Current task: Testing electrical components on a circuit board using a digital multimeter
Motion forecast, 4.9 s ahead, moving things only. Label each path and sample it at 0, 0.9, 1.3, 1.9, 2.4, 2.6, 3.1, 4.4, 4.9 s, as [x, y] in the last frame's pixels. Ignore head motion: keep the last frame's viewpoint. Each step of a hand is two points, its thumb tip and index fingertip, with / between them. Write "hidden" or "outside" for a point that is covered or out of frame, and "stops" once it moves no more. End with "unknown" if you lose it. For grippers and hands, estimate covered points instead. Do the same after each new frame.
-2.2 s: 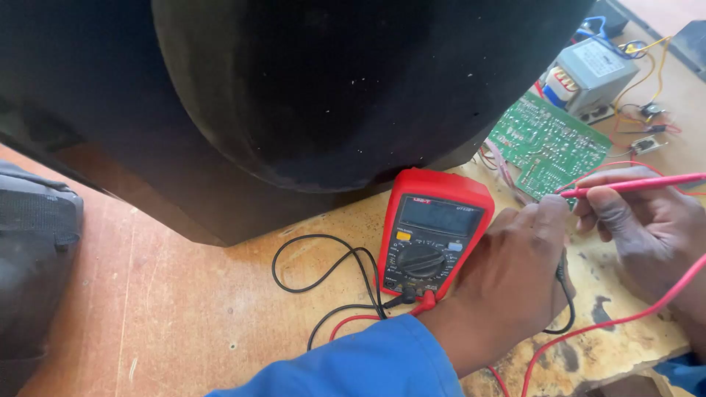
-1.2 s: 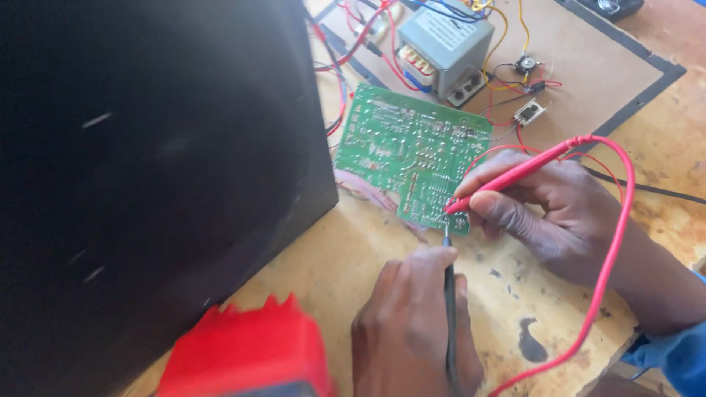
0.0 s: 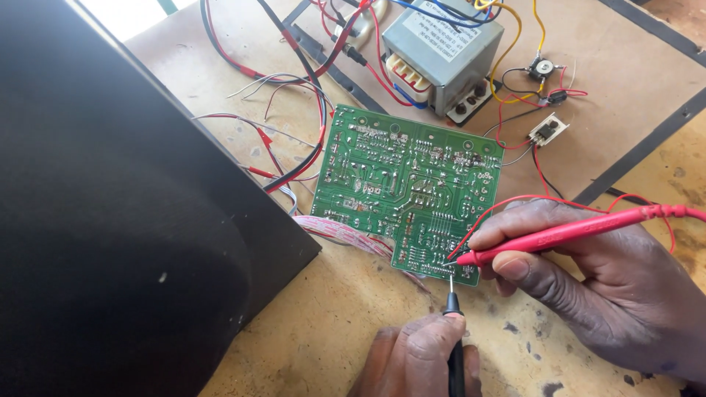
red multimeter probe: [557, 235] [572, 239] [572, 242] [570, 245] [570, 246] [571, 241] [575, 252] [560, 265] [530, 212]
black multimeter probe: [456, 353] [454, 355] [454, 356] [454, 355] [454, 356] [455, 357] [457, 355] [455, 359] outside
left hand: [463, 342]/[457, 317] [457, 342]/[453, 315] [456, 339]/[454, 317] [458, 341]/[454, 317] [456, 338]/[456, 317] [457, 342]/[456, 319] [460, 345]/[456, 321] [460, 346]/[455, 322] outside
right hand: [507, 266]/[470, 251] [516, 264]/[487, 237] [515, 264]/[487, 238] [512, 267]/[483, 245] [512, 266]/[485, 239] [516, 262]/[489, 236] [521, 275]/[494, 244] [501, 287]/[473, 259] [515, 226]/[495, 209]

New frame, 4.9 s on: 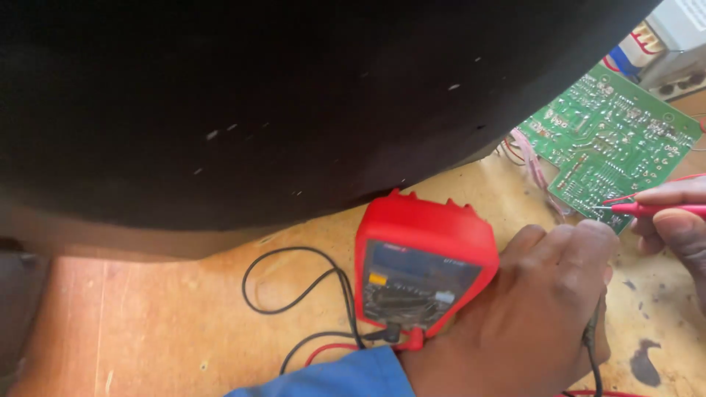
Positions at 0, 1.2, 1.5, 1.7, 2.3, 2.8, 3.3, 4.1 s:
red multimeter probe: [684, 211] outside outside stops
black multimeter probe: [591, 325] [595, 269] [590, 271] [593, 271] [586, 275] [585, 275] [579, 278] [574, 280]
left hand: [592, 273]/[585, 277] [616, 257]/[606, 242] [601, 260]/[601, 242] [601, 259]/[602, 243] [593, 267]/[595, 248] [594, 267]/[594, 249] [585, 270]/[591, 252] [579, 273]/[586, 253]
right hand: [664, 216]/[639, 201] [665, 222]/[635, 200] stops

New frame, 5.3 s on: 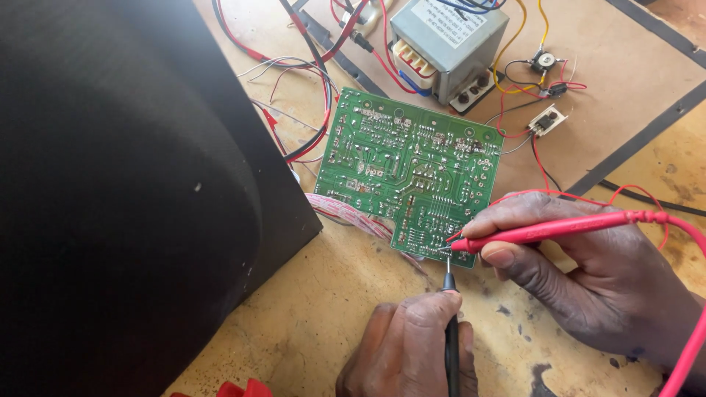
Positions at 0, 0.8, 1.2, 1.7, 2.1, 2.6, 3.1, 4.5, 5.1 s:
red multimeter probe: [543, 232] [542, 214] [535, 211] [527, 209] [530, 221] [591, 331] [564, 352] [417, 359] [423, 351]
black multimeter probe: [451, 333] outside [474, 394] [458, 360] [455, 355] outside outside [565, 335] [571, 315]
left hand: [459, 318]/[453, 294] [463, 366]/[462, 329] [458, 380]/[462, 325] [463, 343]/[461, 302] [464, 340]/[457, 302] [510, 384]/[509, 340] [485, 338]/[482, 328] [434, 329]/[438, 329] [441, 325]/[434, 316]
right hand: [495, 253]/[466, 233] [489, 232]/[478, 219] [486, 232]/[476, 222] [483, 239]/[464, 230] [483, 251]/[464, 233] [541, 353]/[485, 292] [521, 362]/[481, 296] [522, 289]/[504, 236] unknown

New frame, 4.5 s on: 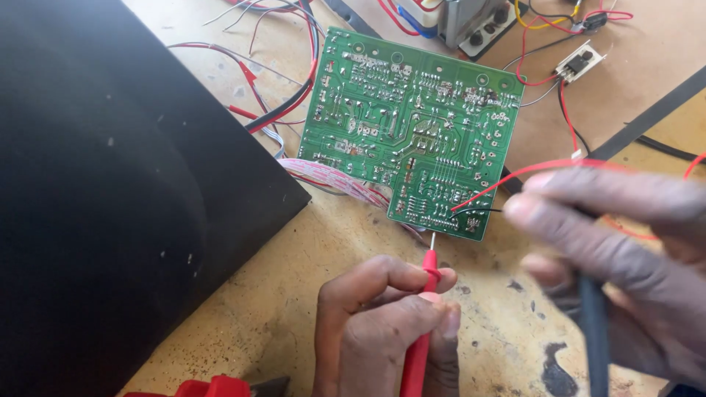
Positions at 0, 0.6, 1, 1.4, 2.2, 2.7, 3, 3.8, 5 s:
red multimeter probe: [419, 342] [427, 333] [427, 323] [426, 327] [425, 326] stops
black multimeter probe: [593, 314] [603, 291] [608, 278] [602, 279] [596, 273] [592, 271] [590, 274] [589, 276] [580, 277]
left hand: [439, 308]/[444, 308] [448, 304]/[440, 293] [446, 302]/[442, 290] [441, 301]/[446, 296] [446, 302]/[445, 296] [443, 298]/[447, 291] [442, 297]/[446, 289] [439, 295]/[446, 288] [443, 301]/[436, 293]

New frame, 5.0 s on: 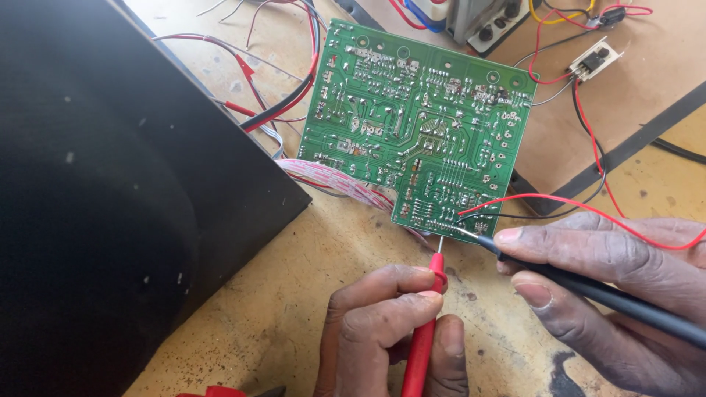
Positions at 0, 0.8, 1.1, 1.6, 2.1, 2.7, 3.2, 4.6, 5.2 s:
red multimeter probe: [422, 340] [423, 334] [423, 336] [421, 337] [417, 335] [418, 335] [417, 339] [415, 365] [416, 367]
black multimeter probe: [590, 289] [580, 293] [579, 292] [579, 290] [579, 289] [578, 289] [575, 285] [540, 164] [580, 274]
left hand: [447, 314]/[439, 305] [448, 318]/[440, 302] [447, 319]/[443, 301] [445, 317]/[440, 301] [439, 317]/[433, 298] [440, 315]/[435, 297] [439, 314]/[440, 296] [432, 367]/[410, 321] [429, 348]/[429, 320]
right hand: [523, 295]/[503, 232] [525, 298]/[499, 235] [519, 296]/[494, 229] [518, 297]/[495, 229] [517, 295]/[495, 231] [514, 293]/[494, 230] [518, 293]/[493, 233] [533, 179]/[520, 154] [511, 275]/[493, 235]

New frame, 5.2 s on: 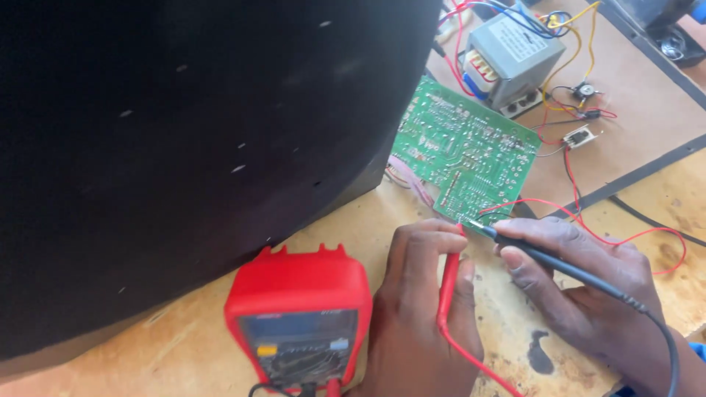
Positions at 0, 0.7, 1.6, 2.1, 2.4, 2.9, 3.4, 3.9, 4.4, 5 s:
red multimeter probe: [450, 278] [448, 272] [457, 279] [460, 276] [462, 276] [493, 297] [536, 288] [545, 324] [563, 319] [678, 300]
black multimeter probe: [557, 264] [552, 274] [578, 279] [576, 277] [575, 274] [572, 280] [557, 298] [531, 290] [467, 284] [424, 364]
left hand: [462, 264]/[463, 250] [464, 255]/[467, 248] [480, 260]/[476, 256] [482, 262]/[477, 258] [483, 261]/[479, 257] [515, 281]/[512, 279] [539, 288]/[544, 295] [499, 267]/[522, 251] [479, 270]/[484, 257] [570, 329]/[556, 324]
right hand: [510, 261]/[501, 233] [510, 265]/[502, 229] [522, 268]/[520, 233] [521, 263]/[519, 235] [521, 261]/[519, 232] [542, 289]/[523, 232] [563, 320]/[502, 264] [547, 364]/[509, 230] [528, 309]/[499, 250] [648, 288]/[572, 260]

